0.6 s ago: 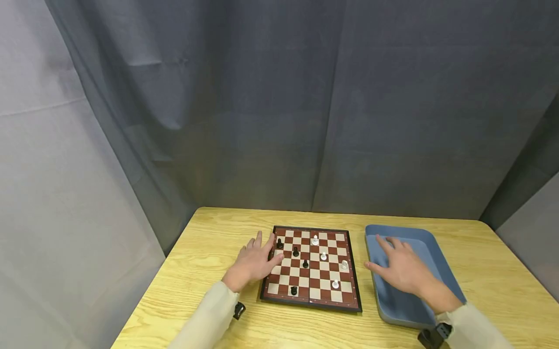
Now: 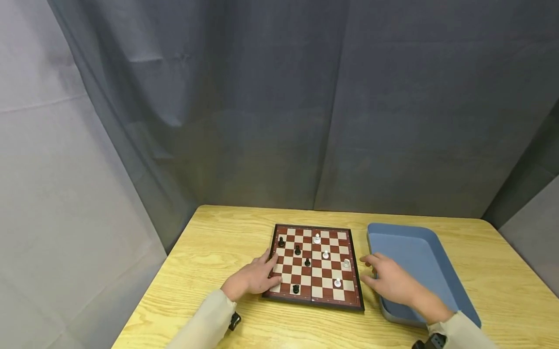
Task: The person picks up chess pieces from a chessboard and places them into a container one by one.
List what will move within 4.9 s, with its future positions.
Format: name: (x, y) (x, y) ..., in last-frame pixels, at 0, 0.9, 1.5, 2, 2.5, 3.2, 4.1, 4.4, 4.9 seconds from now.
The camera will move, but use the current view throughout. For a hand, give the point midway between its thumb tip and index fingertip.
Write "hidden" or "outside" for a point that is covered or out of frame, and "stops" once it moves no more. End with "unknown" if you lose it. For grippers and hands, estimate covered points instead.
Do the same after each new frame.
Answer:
white chess pawn: (337, 282) (337, 282) (337, 282) (337, 284) (337, 285) (355, 263) (378, 254) (382, 257) (383, 270)
left hand: (288, 263) (292, 272) stops
right hand: (364, 266) (346, 278) (342, 283) (340, 282) (339, 283) (357, 262) (379, 255) (384, 257) (388, 257)

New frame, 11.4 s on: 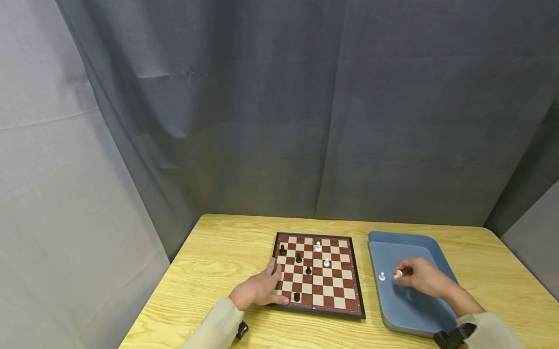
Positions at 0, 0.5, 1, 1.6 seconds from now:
small white chess piece: (398, 274) (393, 288) stops
right hand: (398, 277) (399, 276) (390, 272) (363, 264)

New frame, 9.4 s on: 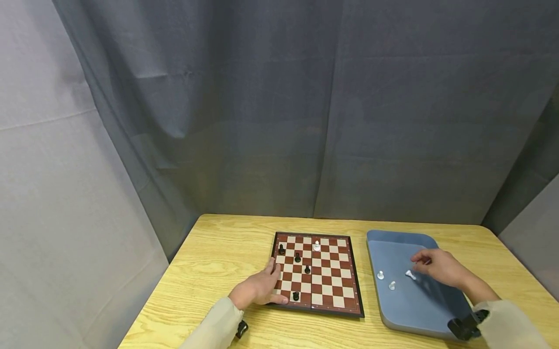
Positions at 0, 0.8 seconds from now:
right hand: (416, 262) (378, 252)

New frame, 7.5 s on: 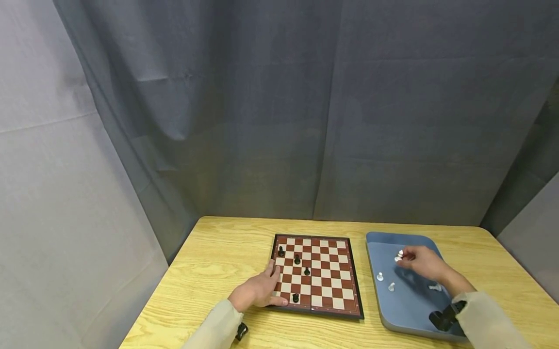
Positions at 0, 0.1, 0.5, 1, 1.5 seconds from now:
tall white chess piece: (399, 256) (400, 257) (383, 272) (383, 272) hidden
right hand: (402, 260) (402, 260) (403, 260) (382, 255) (352, 265)

